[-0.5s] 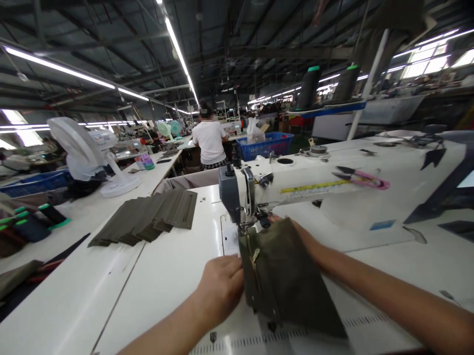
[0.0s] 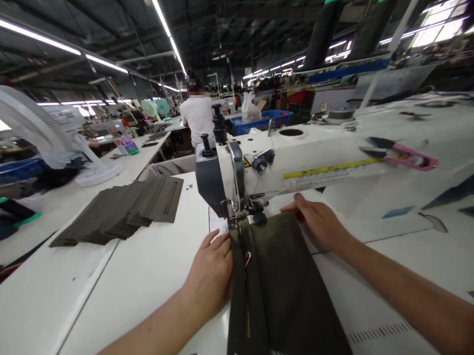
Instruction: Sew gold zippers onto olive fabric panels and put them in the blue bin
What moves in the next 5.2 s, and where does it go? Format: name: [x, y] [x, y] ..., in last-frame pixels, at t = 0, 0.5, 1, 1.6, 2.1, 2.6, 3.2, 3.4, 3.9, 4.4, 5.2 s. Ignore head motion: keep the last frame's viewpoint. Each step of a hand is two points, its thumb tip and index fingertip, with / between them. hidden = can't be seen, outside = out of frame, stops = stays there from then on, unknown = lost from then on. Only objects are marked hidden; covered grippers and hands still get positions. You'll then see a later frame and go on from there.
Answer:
olive panel with framed gold zipper: [278, 286] [284, 289] [281, 293] [279, 287] [274, 268] [276, 269] [267, 245] [266, 239] [261, 243] [262, 242] [267, 231]
left hand: [238, 266]/[246, 253] [234, 265]/[241, 258] [237, 257]/[247, 251] [238, 255]/[247, 249] [238, 274]/[247, 265] [236, 279]/[249, 272] [233, 256]/[244, 250] [232, 248]/[242, 246] [225, 258]/[238, 247] [225, 259]/[239, 244] [229, 245]/[239, 242]
right hand: [288, 202]/[279, 214] [276, 218]/[276, 221] [247, 256]/[242, 234] [247, 253]/[242, 233] [262, 312]/[253, 280] [271, 318]/[248, 299] [261, 277]/[240, 269] [255, 267]/[236, 261] [246, 233]/[248, 232] [242, 239]/[242, 235] [250, 259]/[234, 244]

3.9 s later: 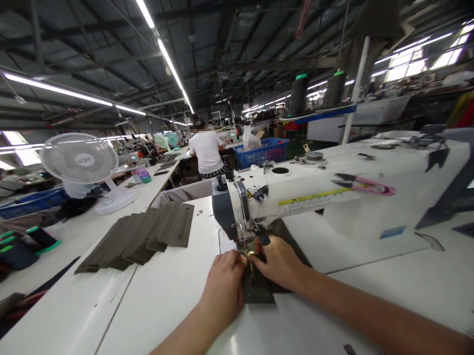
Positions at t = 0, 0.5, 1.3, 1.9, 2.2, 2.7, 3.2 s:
olive panel with framed gold zipper: [271, 264] [272, 263] [275, 252] [268, 242] [273, 252] [271, 241] [271, 242]
left hand: [239, 280]/[250, 269] [238, 281]/[250, 265] [241, 267]/[251, 264] [245, 266]/[240, 268] [242, 273]/[248, 271] [242, 260]/[246, 263] [243, 269]/[250, 267]
right hand: [256, 254]/[258, 253] [253, 261]/[253, 257] [262, 278]/[246, 265] [253, 256]/[256, 265] [262, 279]/[251, 272] [255, 262]/[247, 258] [258, 259]/[249, 257]

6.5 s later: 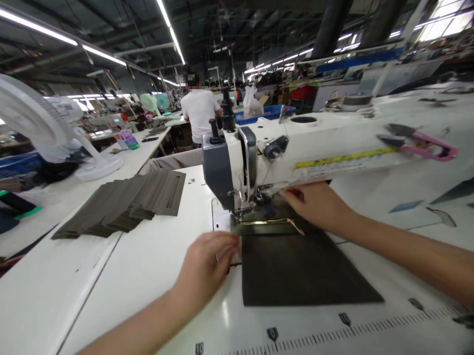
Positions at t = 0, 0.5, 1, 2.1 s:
olive panel with framed gold zipper: [293, 254] [290, 247] [286, 243] [287, 243]
left hand: [241, 250]/[248, 243] [236, 233]/[240, 235] [236, 228]/[240, 232] [230, 225]/[236, 230]
right hand: [274, 206]/[276, 209] [252, 233]/[242, 225] [252, 227]/[243, 226] [249, 225]/[242, 223]

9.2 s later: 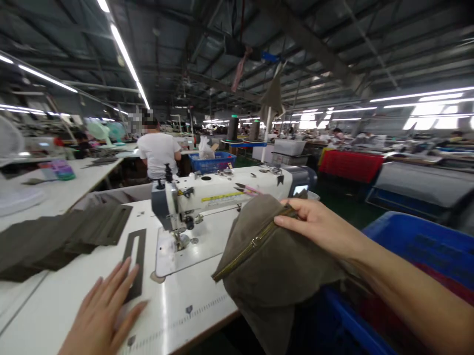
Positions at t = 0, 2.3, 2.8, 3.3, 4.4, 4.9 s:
bundle of olive zippered panels: [278, 266] [241, 233] stops
olive slotted zipper facing strip: hidden [122, 272] [122, 272] [122, 272] [129, 306] [148, 313]

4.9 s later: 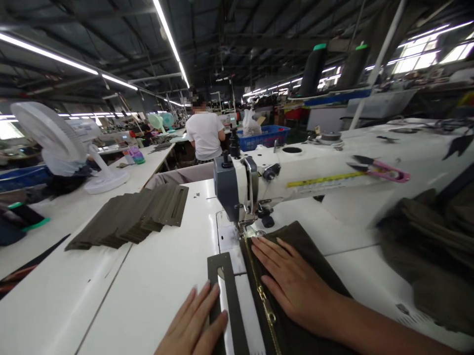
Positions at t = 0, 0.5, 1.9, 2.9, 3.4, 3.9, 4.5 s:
olive panel with gold zipper: [300, 291] [301, 306] [292, 277] [292, 279] [288, 265] [285, 264] [284, 258]
olive slotted zipper facing strip: [225, 304] [262, 308] [240, 290] [259, 286] [259, 277] [257, 279] [255, 271]
left hand: [211, 340]/[230, 314] [238, 281]/[251, 266] [243, 277]/[249, 260] [244, 259]/[253, 251] [244, 255]/[252, 245] [245, 253]/[252, 245] [243, 250]/[250, 245]
right hand: [267, 276]/[250, 250] [273, 283]/[250, 256] [259, 269]/[249, 244] [268, 271]/[248, 244] [266, 263]/[246, 241] [266, 263]/[248, 242] [260, 258]/[244, 239]

